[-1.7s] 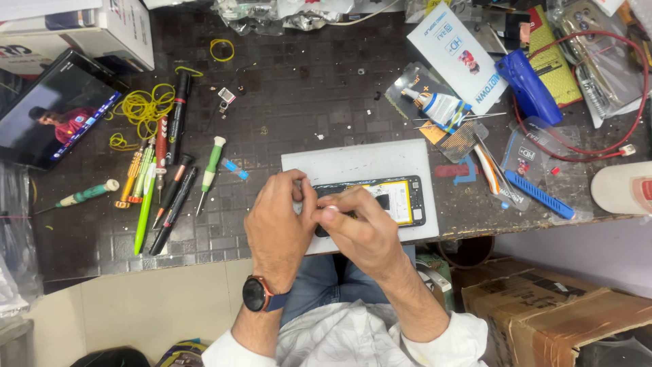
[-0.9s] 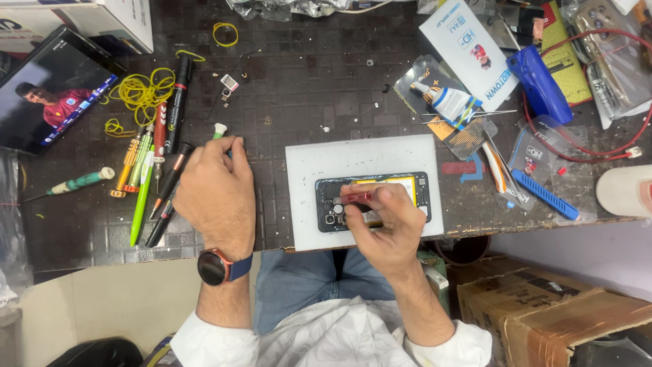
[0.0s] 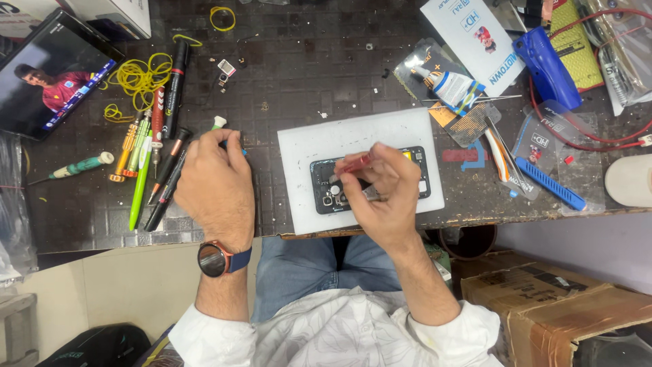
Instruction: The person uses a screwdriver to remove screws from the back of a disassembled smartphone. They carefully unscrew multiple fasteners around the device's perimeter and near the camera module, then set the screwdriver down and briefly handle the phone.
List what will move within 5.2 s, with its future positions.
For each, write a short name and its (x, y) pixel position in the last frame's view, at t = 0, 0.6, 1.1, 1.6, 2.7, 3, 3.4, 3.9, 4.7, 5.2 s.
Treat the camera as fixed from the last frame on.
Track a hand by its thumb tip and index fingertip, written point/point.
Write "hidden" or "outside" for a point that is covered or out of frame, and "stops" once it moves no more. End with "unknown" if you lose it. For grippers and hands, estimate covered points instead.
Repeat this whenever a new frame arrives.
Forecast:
pink metal precision screwdriver: (354, 164) (367, 153) (373, 151) (371, 142) (413, 53) (417, 43) stops
left hand: (235, 134)/(227, 139) (238, 136)/(230, 135) (241, 135)/(232, 139) (247, 140)/(239, 140) (356, 76)/(353, 81) (360, 66)/(349, 85) (349, 74)/(338, 96) (355, 82)/(343, 96) (356, 63)/(346, 89) (359, 78)/(355, 80)
right hand: (348, 176)/(378, 146) (357, 163)/(401, 127) (358, 158)/(407, 126) (352, 147)/(400, 116) (414, 49)/(452, 6) (419, 38)/outside (412, 42)/outside (410, 49)/(450, 0) (393, 53)/outside (398, 52)/(453, 5)

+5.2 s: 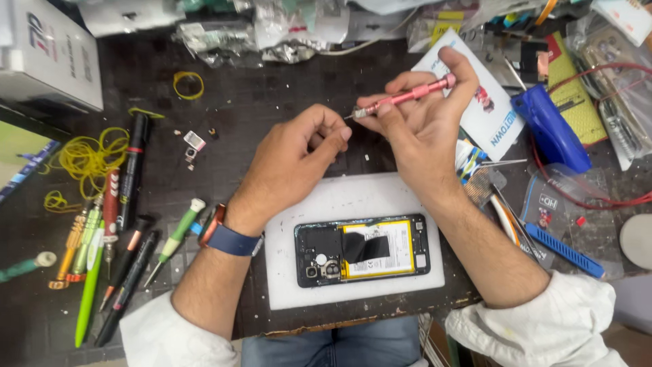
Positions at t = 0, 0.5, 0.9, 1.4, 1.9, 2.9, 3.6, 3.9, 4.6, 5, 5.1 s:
pink metal precision screwdriver: (401, 98) (411, 102) (409, 104) (405, 107) (407, 127) (333, 223) (328, 223) (327, 226) (335, 225) stops
left hand: (345, 135)/(341, 136) (329, 112)/(334, 141) (334, 119)/(337, 150) (341, 121)/(339, 151) (323, 101)/(351, 130) (331, 102)/(354, 131) stops
right hand: (385, 104)/(441, 57) (392, 105)/(460, 60) (386, 110)/(451, 70) (376, 113)/(442, 72) (386, 130)/(466, 68) (329, 249)/(327, 193) (330, 235)/(329, 218) (333, 240)/(331, 219) (338, 242)/(342, 218) (338, 245)/(345, 225) (340, 239)/(342, 224)

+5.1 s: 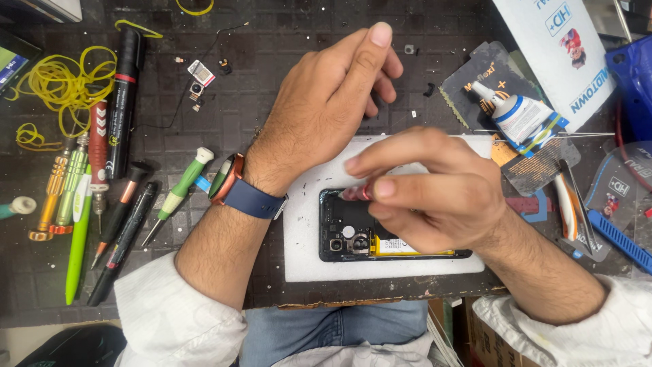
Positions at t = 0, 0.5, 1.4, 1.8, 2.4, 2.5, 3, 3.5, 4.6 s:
pink metal precision screwdriver: (364, 192) (363, 193) (368, 198) (360, 192) (360, 192) (363, 192) (366, 199) (362, 199) (370, 211)
right hand: (366, 206)/(375, 189) (362, 201)/(367, 181) (360, 208)/(376, 190) (351, 204)/(362, 188) (356, 204)/(356, 180) (355, 210)/(356, 182) (357, 222)/(362, 203) (355, 217)/(359, 200) (361, 224)/(373, 212)

